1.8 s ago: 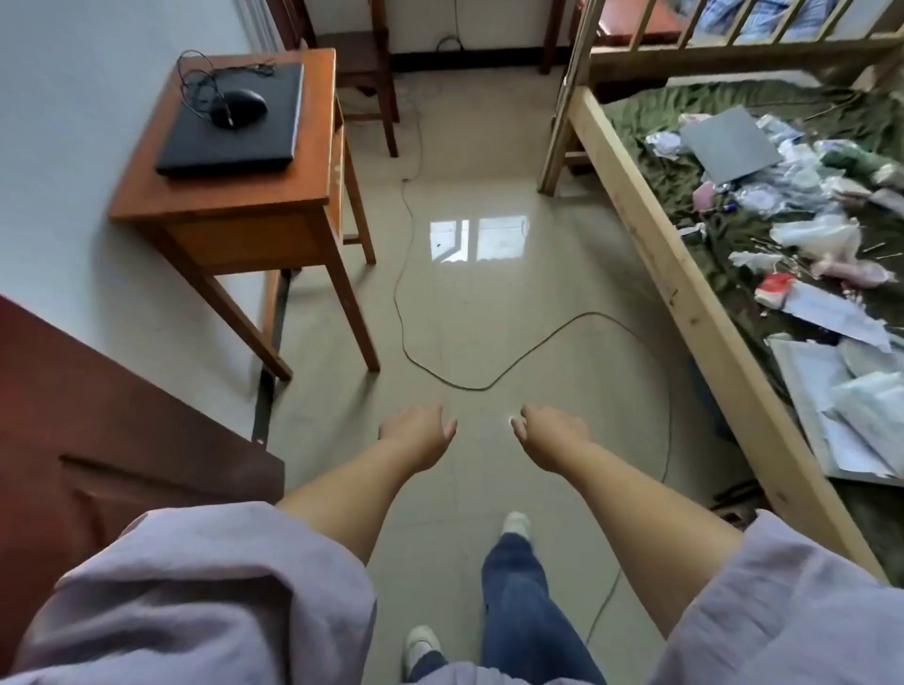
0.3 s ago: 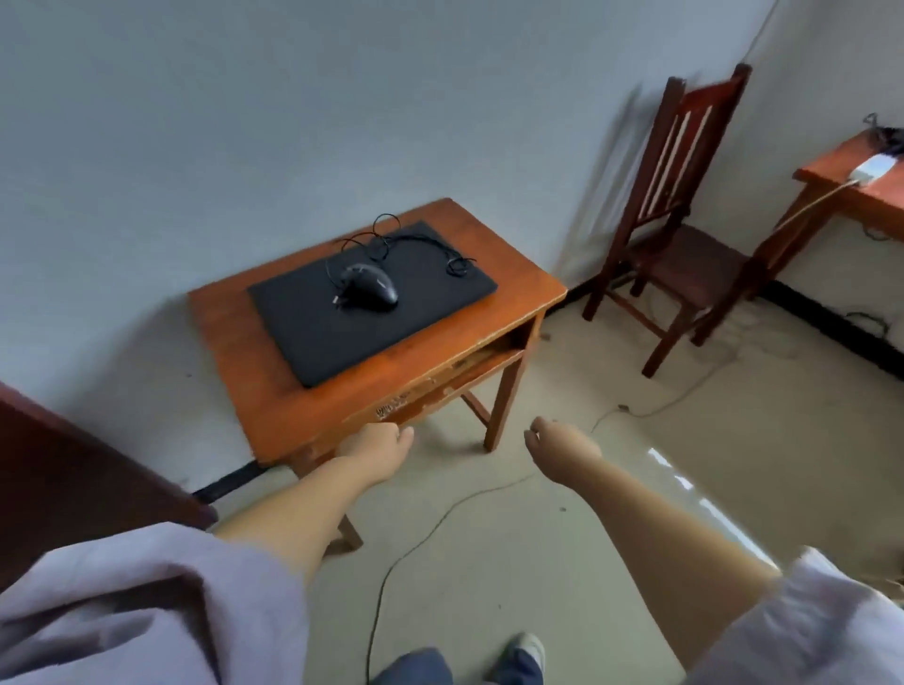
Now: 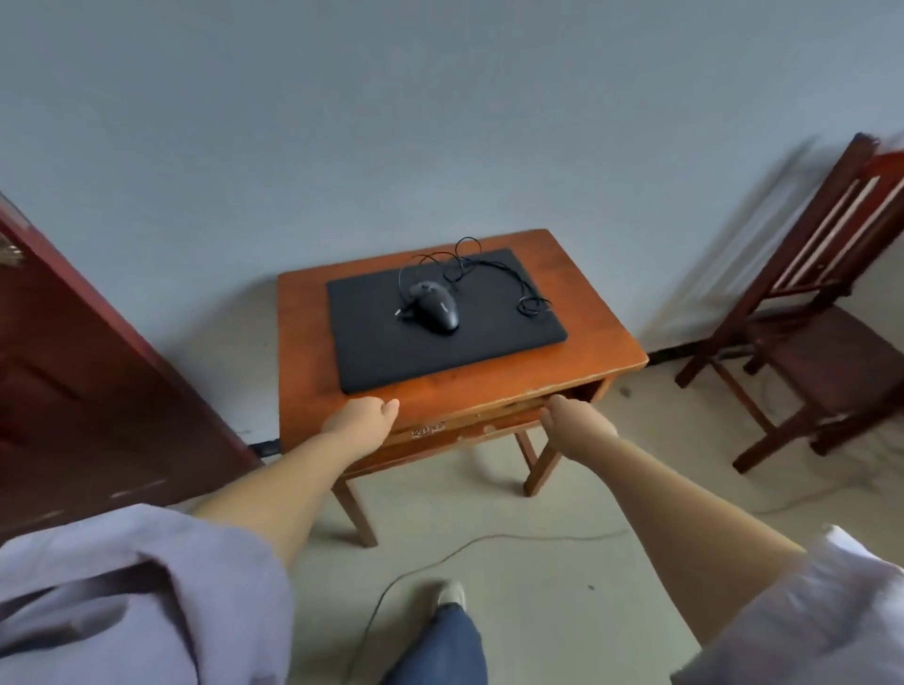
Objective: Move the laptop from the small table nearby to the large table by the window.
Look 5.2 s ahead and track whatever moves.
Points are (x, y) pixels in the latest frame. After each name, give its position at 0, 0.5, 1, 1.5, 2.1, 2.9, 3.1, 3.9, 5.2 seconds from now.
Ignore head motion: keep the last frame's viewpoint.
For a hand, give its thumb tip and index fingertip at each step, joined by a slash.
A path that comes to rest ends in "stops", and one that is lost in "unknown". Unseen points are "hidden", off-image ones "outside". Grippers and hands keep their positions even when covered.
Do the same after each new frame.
black laptop: (444, 318) (445, 321) (444, 331) (442, 333) (584, 324) outside outside outside outside
black wired mouse: (434, 305) (434, 305) (434, 305) (437, 309) (586, 296) outside outside outside outside
mouse cable USB plug: (403, 312) (403, 312) (403, 312) (404, 316) (552, 285) outside outside outside outside
left hand: (392, 395)/(377, 427) (355, 312)/(337, 305) (340, 308)/(319, 323) (339, 299)/(332, 336) (508, 247)/(485, 277) outside outside outside outside
right hand: (556, 413)/(553, 417) (532, 286)/(536, 285) (519, 272)/(537, 275) (518, 268)/(535, 298) (705, 300)/(702, 338) outside outside outside outside

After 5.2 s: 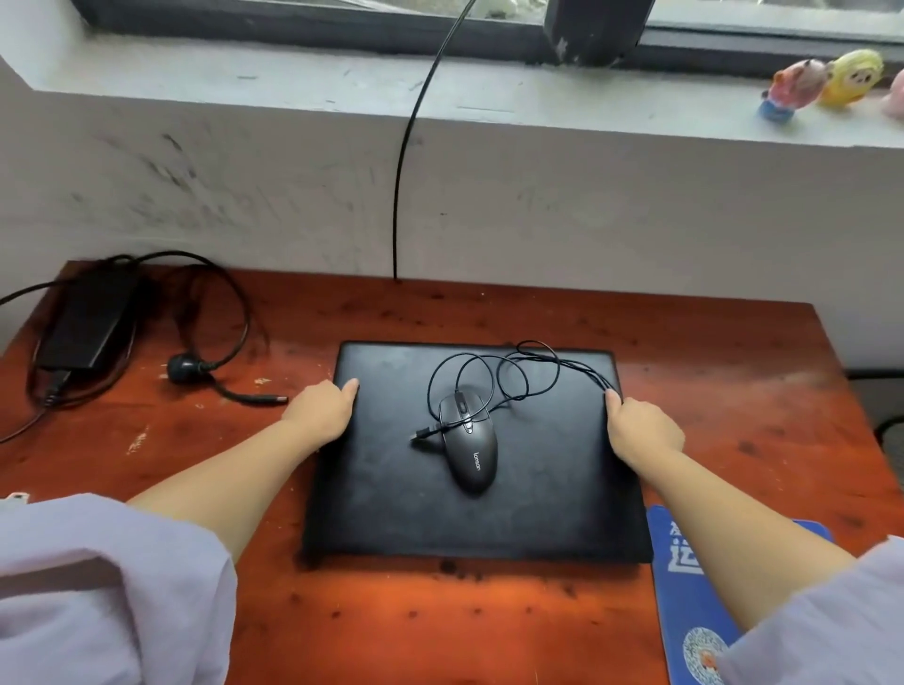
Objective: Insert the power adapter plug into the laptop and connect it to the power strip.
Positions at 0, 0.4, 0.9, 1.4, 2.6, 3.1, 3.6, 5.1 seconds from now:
black laptop: (477, 451) (474, 455) (462, 447) (474, 445) (514, 456) (529, 461) (499, 444) (499, 444)
black wired mouse: (469, 439) (449, 445) (449, 445) (449, 445) (449, 445) (449, 445) (449, 445) hidden
power adapter barrel connector: (266, 400) (266, 400) (273, 400) (307, 364) (324, 354) (330, 363) (308, 364) hidden
black three-pin power plug: (185, 369) (185, 369) (185, 369) (185, 369) (185, 369) (185, 369) (181, 367) outside
left hand: (350, 379)/(323, 399) (326, 411)/(313, 418) (263, 404)/(270, 385) (303, 367)/(308, 360) (325, 354)/(326, 350) (330, 364)/(331, 358) (190, 429)/(206, 415) (13, 552)/outside
right hand: (614, 393)/(625, 413) (595, 367)/(608, 358) (383, 336)/(385, 330) (340, 325)/(362, 355) (349, 311)/(365, 340) (367, 335)/(379, 347) (222, 359)/(228, 374) outside

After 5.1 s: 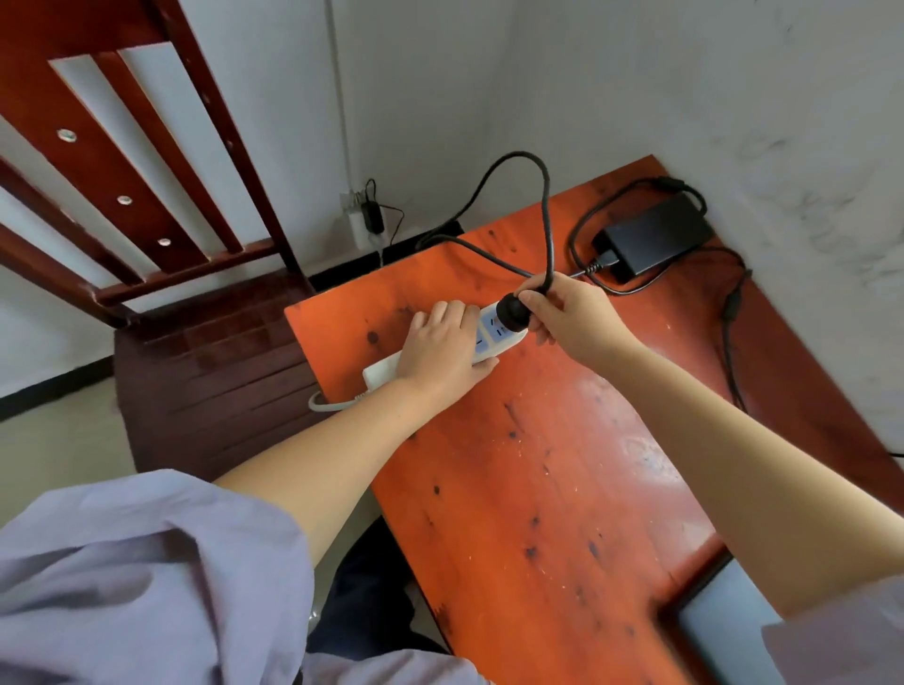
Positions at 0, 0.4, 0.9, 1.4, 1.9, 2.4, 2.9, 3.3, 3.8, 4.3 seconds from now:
right hand: (530, 291)/(518, 299) (504, 298)/(503, 295) (499, 299)/(501, 298) (500, 302)/(505, 297) (504, 305)/(506, 300) (523, 306)/(520, 304) (529, 299)/(522, 295) (510, 289)/(511, 287) (499, 295)/(506, 294) (499, 302)/(512, 302)

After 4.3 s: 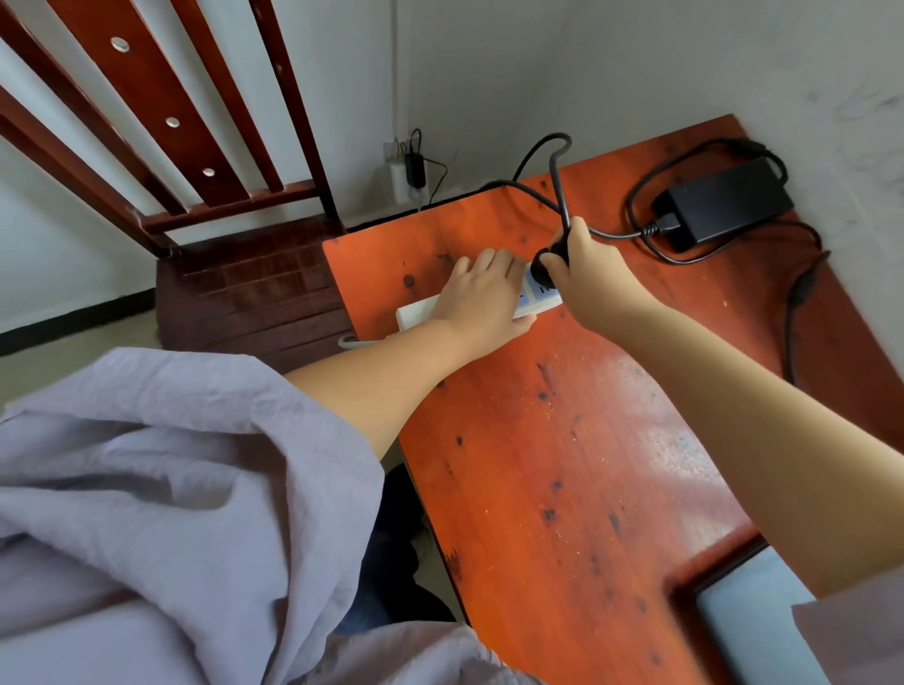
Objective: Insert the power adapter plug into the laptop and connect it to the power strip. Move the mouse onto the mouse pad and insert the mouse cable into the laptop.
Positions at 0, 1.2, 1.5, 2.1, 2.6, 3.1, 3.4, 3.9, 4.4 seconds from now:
black laptop: (756, 621) (756, 621) (756, 621) (756, 621) (756, 621) (756, 621) (756, 621) (756, 621) (814, 668)
mouse cable USB plug: hidden (883, 679) (883, 679) outside outside outside outside outside outside
left hand: (531, 306)/(516, 259) (665, 460)/(696, 439) (830, 619)/(857, 605) (897, 653)/(895, 668) outside outside outside outside outside
right hand: (546, 256)/(560, 257) (821, 564)/(813, 535) outside outside outside outside outside outside outside

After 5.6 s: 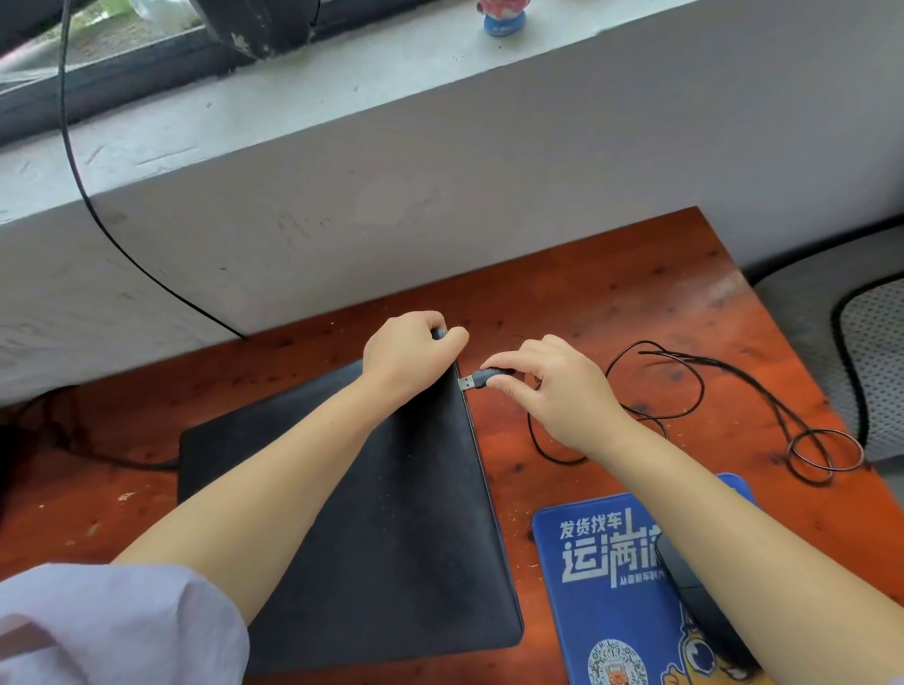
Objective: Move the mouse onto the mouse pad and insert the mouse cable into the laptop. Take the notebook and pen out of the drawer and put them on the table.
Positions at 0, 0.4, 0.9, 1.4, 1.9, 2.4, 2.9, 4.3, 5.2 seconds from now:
mouse cable USB plug: (479, 379) (484, 376) (481, 385) (485, 383) (478, 382) (482, 404) stops
left hand: (452, 329)/(434, 349) (454, 329)/(438, 351) (459, 335)/(444, 355) (462, 344)/(453, 359) (459, 346)/(442, 343) (417, 458)/(410, 429) outside outside outside
right hand: (488, 373)/(481, 360) (488, 372)/(487, 360) (482, 384)/(477, 370) (487, 382)/(481, 368) (480, 378)/(477, 369) (550, 464)/(546, 430) outside outside outside

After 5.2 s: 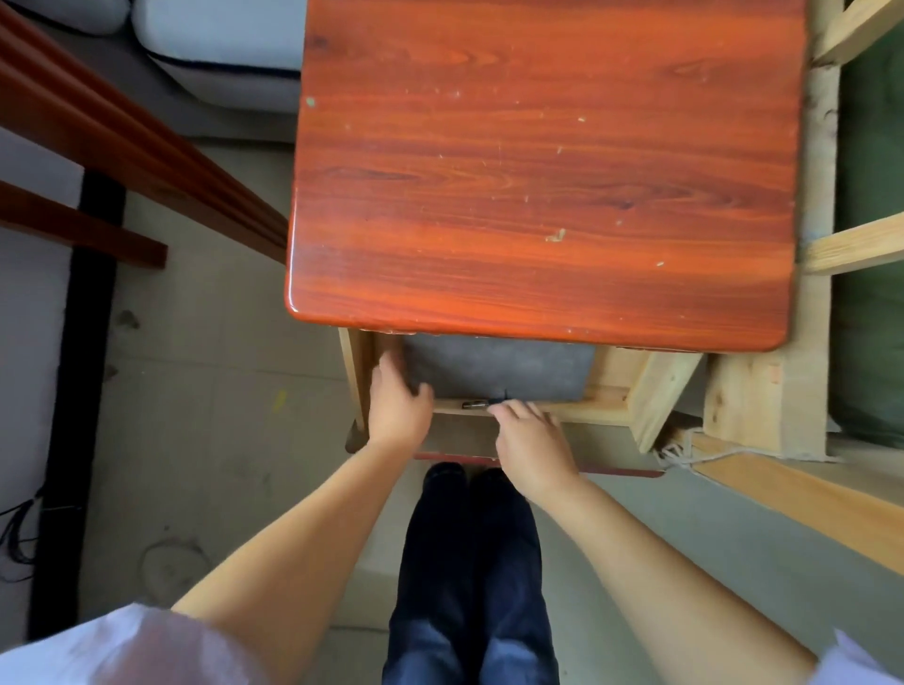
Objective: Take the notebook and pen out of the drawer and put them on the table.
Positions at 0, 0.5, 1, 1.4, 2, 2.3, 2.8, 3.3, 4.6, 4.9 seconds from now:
wooden drawer with red front: (506, 407) (506, 407) (506, 407) (506, 407) (525, 406) (528, 381) hidden hidden hidden hidden
gray ring notebook: (497, 367) (500, 372) (501, 417) (487, 508) (475, 525) (482, 487) (481, 410) outside hidden hidden
black and clear pen: (483, 404) (552, 445) (634, 494) (644, 479) (638, 536) (648, 502) (626, 403) hidden hidden hidden
left hand: (421, 384)/(402, 350) (449, 347)/(417, 334) (455, 408)/(460, 404) (422, 513)/(430, 511) (441, 530)/(462, 526) (445, 491)/(463, 457) (452, 426)/(447, 405) outside unknown
right hand: (507, 429)/(490, 400) (530, 433)/(511, 414) (622, 495)/(629, 531) (583, 473)/(567, 468) (627, 514)/(614, 476) (636, 469)/(631, 433) (622, 381)/(615, 348) outside/(233, 613) unknown

